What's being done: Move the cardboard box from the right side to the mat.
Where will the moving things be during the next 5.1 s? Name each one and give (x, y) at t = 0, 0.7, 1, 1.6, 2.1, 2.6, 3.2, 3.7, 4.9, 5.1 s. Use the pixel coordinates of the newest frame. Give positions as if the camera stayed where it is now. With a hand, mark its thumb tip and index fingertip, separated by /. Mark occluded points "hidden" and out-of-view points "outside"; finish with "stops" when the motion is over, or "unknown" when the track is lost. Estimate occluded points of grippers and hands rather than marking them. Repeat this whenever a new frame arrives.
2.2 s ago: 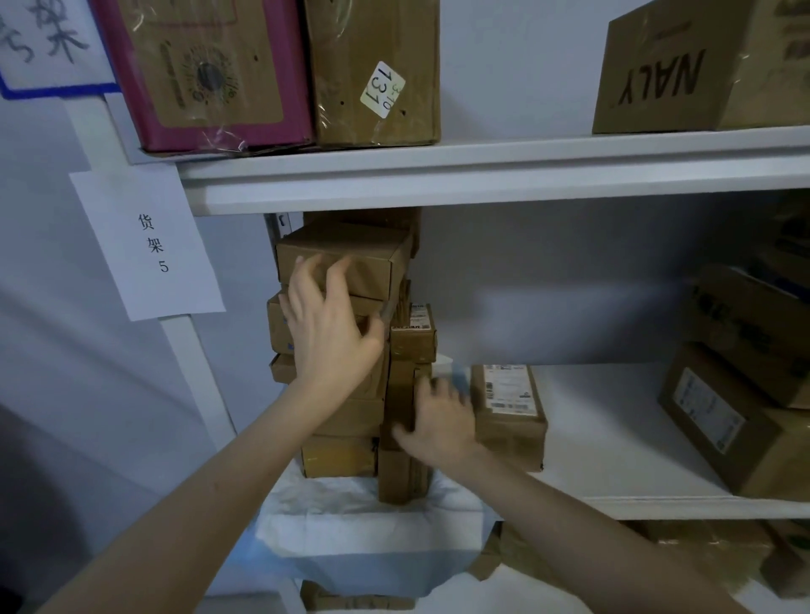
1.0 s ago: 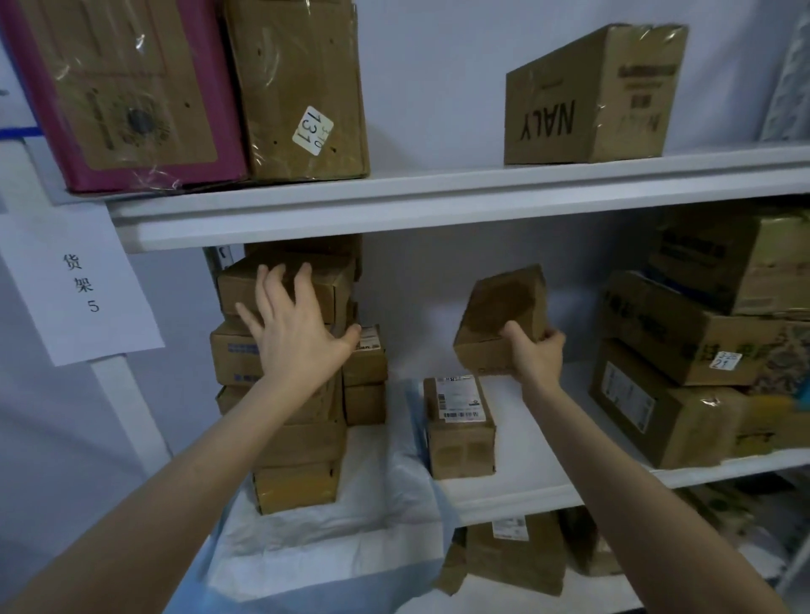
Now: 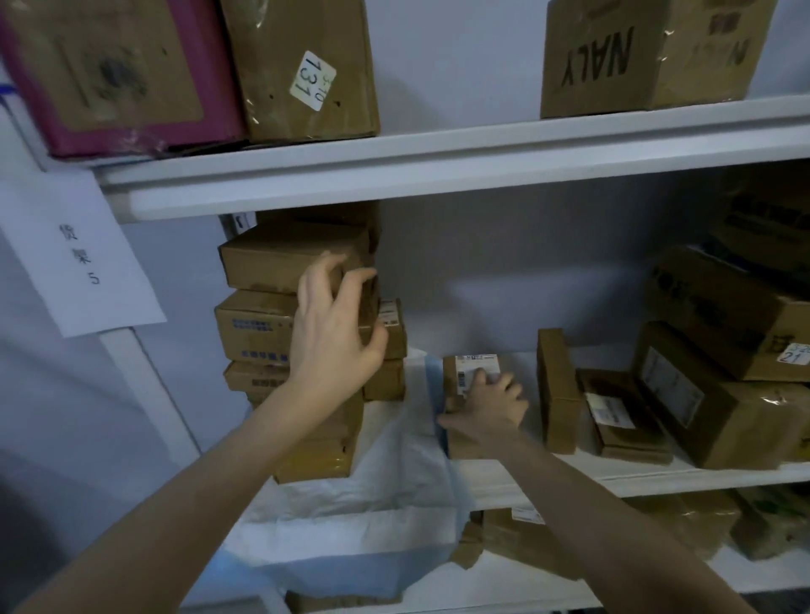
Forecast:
flat cardboard box with dark stain: (557, 390) (557, 390) (557, 390) (557, 390) (556, 387) (421, 359) (390, 371) (400, 406) stops
small cardboard box with white label: (473, 403) (391, 379) (381, 396) (387, 405) (398, 440) stops
thin cardboard box with small label: (623, 415) (623, 415) (623, 415) (623, 415) (623, 415) (623, 415) (623, 415) (615, 405) (383, 356) (378, 358)
left hand: (377, 320)/(366, 272) (313, 305)/(287, 268) (312, 304)/(291, 270) (319, 304)/(299, 268) (406, 321)/(397, 282) (441, 383)/(430, 352) (398, 409)/(413, 372) (463, 385)/(471, 352) (373, 401)/(383, 378) (366, 417)/(376, 405)
right hand: (435, 419)/(481, 378) (356, 389)/(408, 355) (362, 425)/(384, 373) (389, 414)/(385, 380) (549, 394)/(581, 370) (450, 372)/(457, 368) (441, 369)/(447, 370) (586, 434)/(644, 413) (387, 396)/(400, 368) (383, 398)/(395, 364)

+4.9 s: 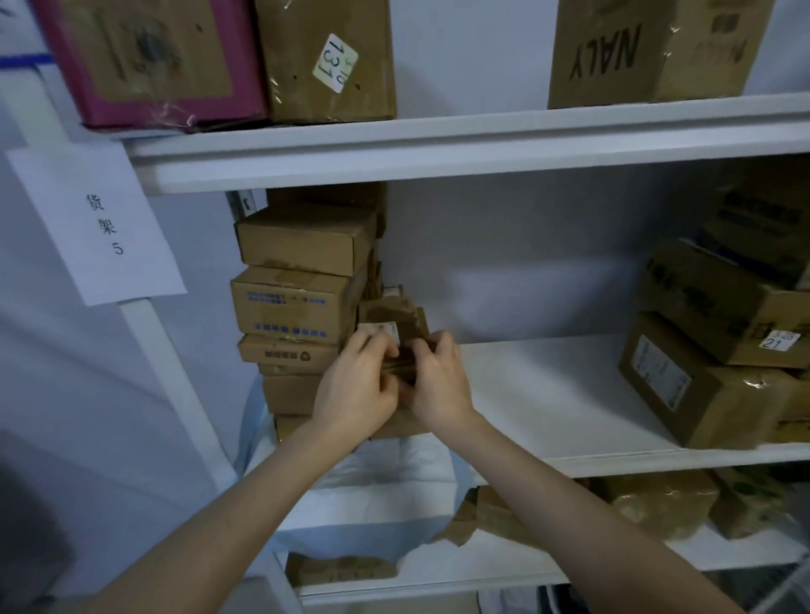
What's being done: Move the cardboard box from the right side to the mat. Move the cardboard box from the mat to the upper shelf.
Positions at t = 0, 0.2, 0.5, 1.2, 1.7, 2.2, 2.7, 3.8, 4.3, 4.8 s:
white mat with blue border: (373, 487) (373, 487) (373, 487) (351, 484) (349, 479) (484, 365) stops
NALY cardboard box: (642, 65) (642, 65) (642, 65) (642, 65) (642, 65) (642, 65) (642, 65) (675, 28) outside (461, 52)
left hand: (385, 374)/(395, 353) (378, 389)/(388, 378) (358, 434)/(363, 437) (316, 494)/(332, 487) (321, 487)/(342, 475) (432, 441)/(442, 434) (569, 384)/(577, 382) (679, 79)/(700, 73) (597, 45)/outside (449, 86)/(435, 45)
right hand: (396, 373)/(409, 347) (392, 374)/(404, 343) (452, 384)/(457, 375) (418, 461)/(419, 463) (420, 456)/(424, 458) (487, 455)/(480, 443) (584, 385)/(587, 393) outside outside outside

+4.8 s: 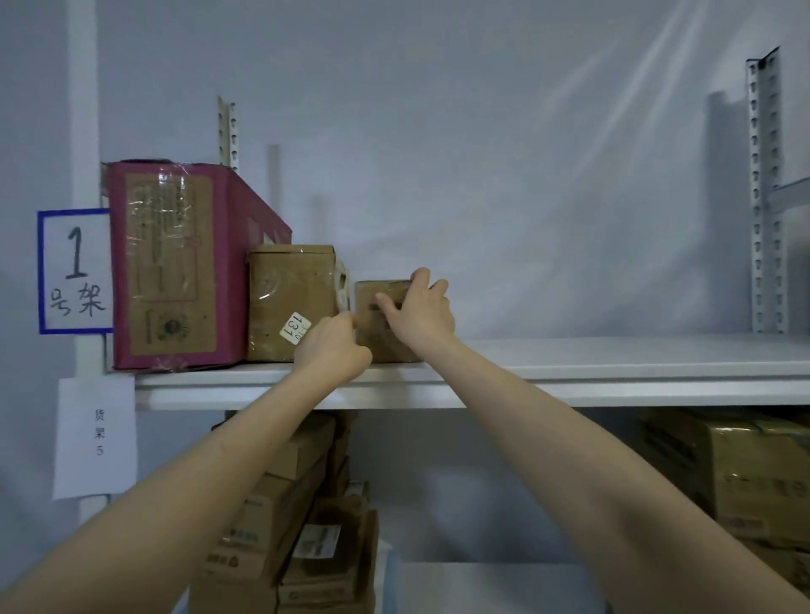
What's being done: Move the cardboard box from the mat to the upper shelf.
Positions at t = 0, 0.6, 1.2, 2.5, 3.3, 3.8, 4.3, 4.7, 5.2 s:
NALY cardboard box: (387, 319) (363, 318) stops
taped cardboard box with blue print: (728, 471) (728, 471) (726, 463) (600, 483) (523, 280) (449, 307) (432, 309) stops
cardboard box with green lettering and 21 sticker: (676, 551) (676, 551) (676, 551) (676, 551) (676, 551) (676, 551) (676, 551) (676, 551) (705, 544)
left hand: (358, 352)/(357, 324) (411, 344)/(409, 306) (664, 472)/(666, 448) (629, 396)/(636, 398) (441, 309)/(422, 276) (405, 317)/(401, 282) (405, 317)/(397, 274) (549, 362)/(546, 315) (702, 520)/(675, 488)
right hand: (376, 296)/(414, 280) (441, 300)/(456, 273) (733, 449)/outside (683, 499)/(658, 400) (538, 277)/(611, 232) (448, 301)/(497, 248) (459, 312)/(470, 284) (589, 321)/(583, 310) (754, 514)/(772, 483)

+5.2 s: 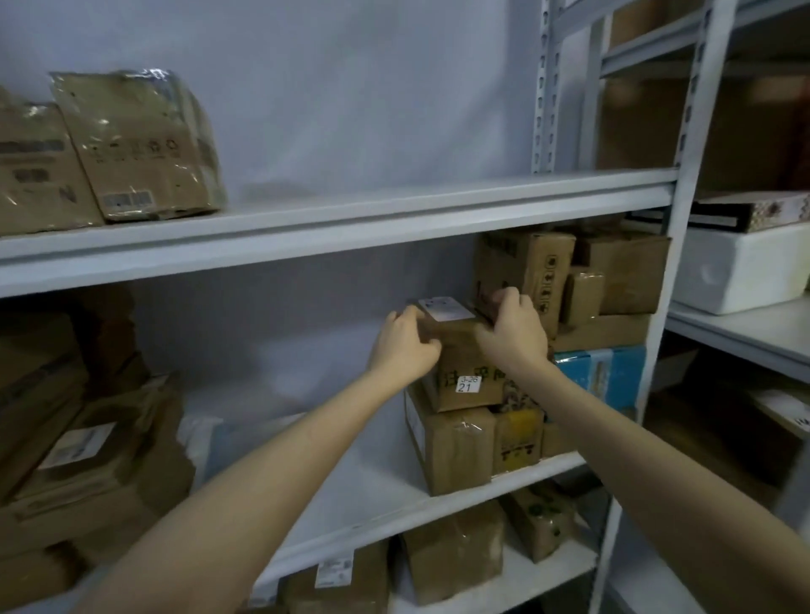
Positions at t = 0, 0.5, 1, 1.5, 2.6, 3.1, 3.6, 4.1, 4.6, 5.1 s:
cardboard box with green lettering and 21 sticker: (458, 354) (458, 353) (458, 355) (427, 352) (325, 100) (249, 151) stops
plain cardboard box with large shipping label: (449, 439) (449, 439) (449, 439) (449, 439) (449, 439) (449, 439) (449, 439) (449, 439) (446, 426) (427, 428)
left hand: (436, 337)/(424, 316) (445, 327)/(435, 343) (444, 334)/(446, 351) (424, 333)/(431, 288) (196, 118)/(157, 43) (184, 137)/(170, 83) (207, 141)/(167, 48) (392, 270)/(398, 261) (405, 420)/(400, 392) (390, 438)/(382, 394)
right hand: (477, 324)/(494, 297) (470, 363)/(501, 331) (431, 370)/(488, 337) (439, 322)/(466, 229) (318, 67)/outside (227, 107)/(285, 72) (293, 129)/(320, 87) (439, 234)/(440, 251) (419, 423)/(472, 381) (418, 443)/(455, 385)

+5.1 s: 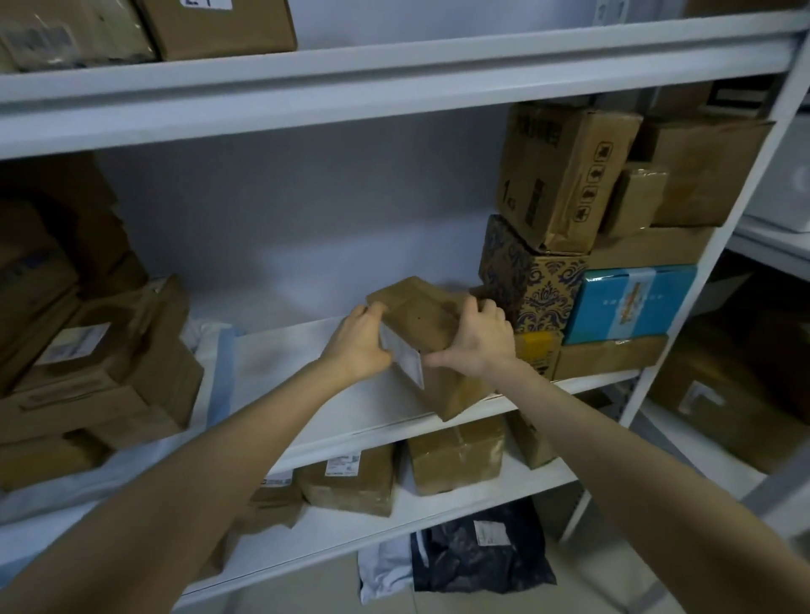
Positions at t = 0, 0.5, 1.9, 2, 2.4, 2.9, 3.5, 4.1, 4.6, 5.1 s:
plain cardboard box with large shipping label: (430, 344) (376, 436) (432, 112) outside outside outside outside stops
left hand: (390, 352)/(384, 306) (409, 391)/(430, 325) outside outside outside outside outside (515, 160)/(526, 107) (528, 226)/(520, 190) (504, 243)/(490, 199)
right hand: (421, 358)/(466, 300) (434, 373)/(406, 330) (598, 81)/(530, 20) outside outside outside outside (576, 151)/(659, 122) (565, 134)/(647, 105) (575, 131)/(628, 129)

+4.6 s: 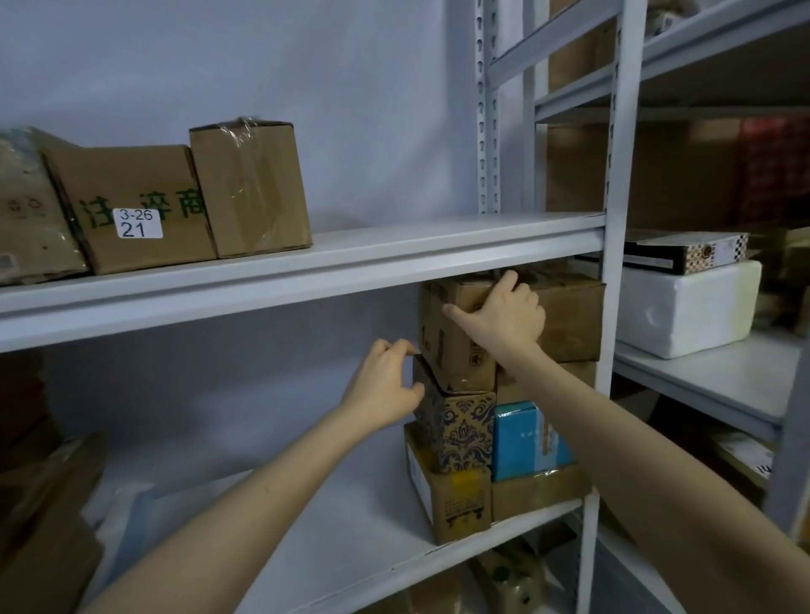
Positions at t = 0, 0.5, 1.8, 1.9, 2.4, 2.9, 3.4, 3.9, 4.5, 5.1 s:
1 KG dumbbell cardboard box: (456, 333) (449, 340) outside (312, 555) (548, 123) (461, 52) outside outside outside outside
left hand: (423, 379)/(416, 346) (400, 398)/(389, 357) (353, 388)/(342, 311) (356, 354)/(350, 285) (388, 92)/(339, 28) (426, 36)/(301, 46) outside outside outside (309, 228)/(318, 185)
right hand: (448, 300)/(507, 276) (450, 301)/(494, 295) (456, 307)/(417, 261) (464, 295)/(423, 220) (583, 136)/(550, 152) (494, 102)/(468, 128) (183, 111)/outside outside outside (353, 178)/(356, 180)

